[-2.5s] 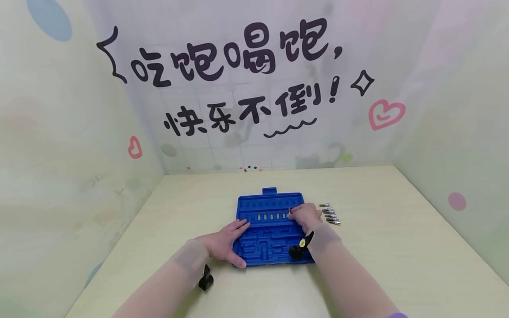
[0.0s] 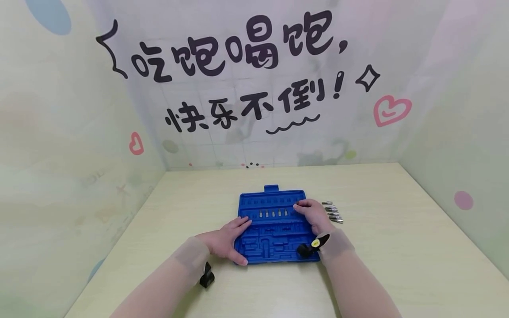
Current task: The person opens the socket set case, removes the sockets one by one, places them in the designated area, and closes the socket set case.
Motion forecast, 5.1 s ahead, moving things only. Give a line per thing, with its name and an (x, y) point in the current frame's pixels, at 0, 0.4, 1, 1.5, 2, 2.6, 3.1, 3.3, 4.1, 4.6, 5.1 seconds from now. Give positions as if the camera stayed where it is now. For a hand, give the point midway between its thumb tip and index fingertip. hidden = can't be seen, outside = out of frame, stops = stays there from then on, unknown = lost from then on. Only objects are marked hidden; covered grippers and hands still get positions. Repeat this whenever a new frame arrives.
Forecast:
small silver bit socket: (296, 205) (306, 198) (307, 200) (325, 200) (341, 203) stops
right hand: (288, 205) (297, 201) (300, 201) (320, 202) (335, 203) (333, 205) (334, 205) (334, 205) (333, 202) (334, 207) (334, 206)

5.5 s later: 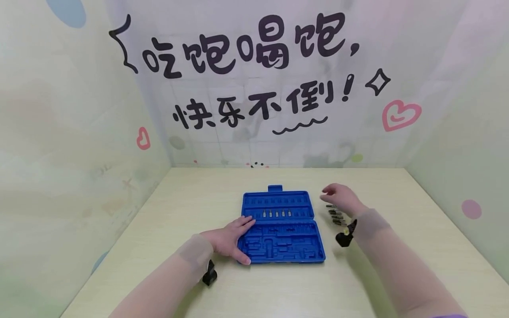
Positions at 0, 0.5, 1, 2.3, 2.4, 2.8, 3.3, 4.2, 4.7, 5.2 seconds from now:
small silver bit socket: (289, 214) (289, 214) (289, 214) (290, 214) (290, 214) (290, 214) (289, 212) (312, 199) (332, 202) (352, 210)
right hand: (314, 195) (284, 208) (282, 213) (283, 214) (283, 214) (283, 214) (284, 212) (304, 201) (326, 205) (343, 211)

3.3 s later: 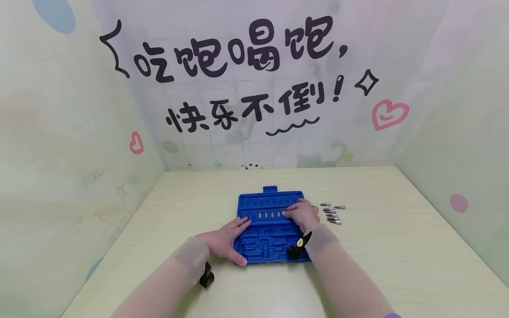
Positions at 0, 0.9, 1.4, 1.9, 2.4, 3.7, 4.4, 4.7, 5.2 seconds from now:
small silver bit socket: (284, 212) (305, 198) (325, 201) (345, 208) (342, 211) stops
right hand: (279, 212) (298, 200) (319, 204) (336, 209) (335, 213) (324, 196) (273, 197) (270, 208) (270, 214)

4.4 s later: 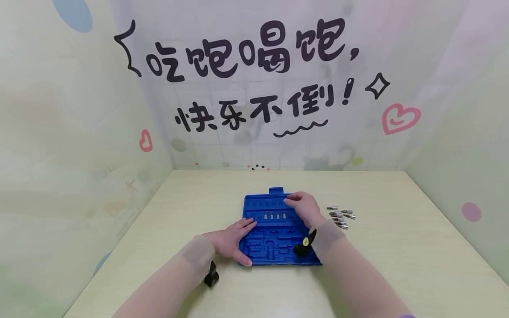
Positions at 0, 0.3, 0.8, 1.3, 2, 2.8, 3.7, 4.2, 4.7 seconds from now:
small silver bit socket: (284, 216) (283, 216) (284, 216) (284, 214) (284, 214) (284, 214) (286, 210) (297, 202) (312, 201)
right hand: (280, 199) (277, 210) (277, 215) (276, 216) (277, 216) (277, 216) (279, 210) (288, 204) (304, 204)

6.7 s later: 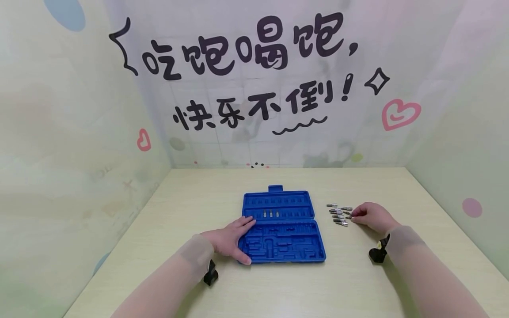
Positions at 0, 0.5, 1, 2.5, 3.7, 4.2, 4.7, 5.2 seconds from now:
right hand: (343, 219) (344, 216) (320, 198) (270, 214) stops

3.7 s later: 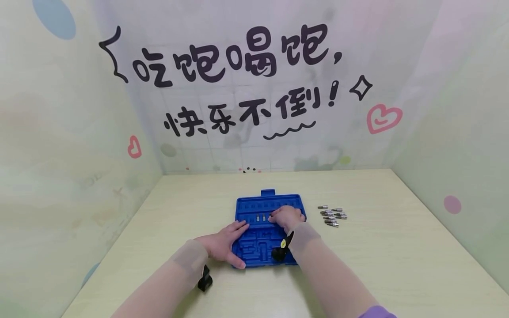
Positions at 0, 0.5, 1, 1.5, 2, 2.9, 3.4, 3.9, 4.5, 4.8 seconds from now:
small silver bit socket: (270, 216) (270, 216) (270, 216) (270, 216) (272, 211) (292, 206) (324, 206) (340, 216) (342, 220) (341, 220)
right hand: (263, 216) (262, 217) (263, 217) (263, 217) (264, 212) (284, 208) (319, 208) (334, 215) (336, 221) (335, 220)

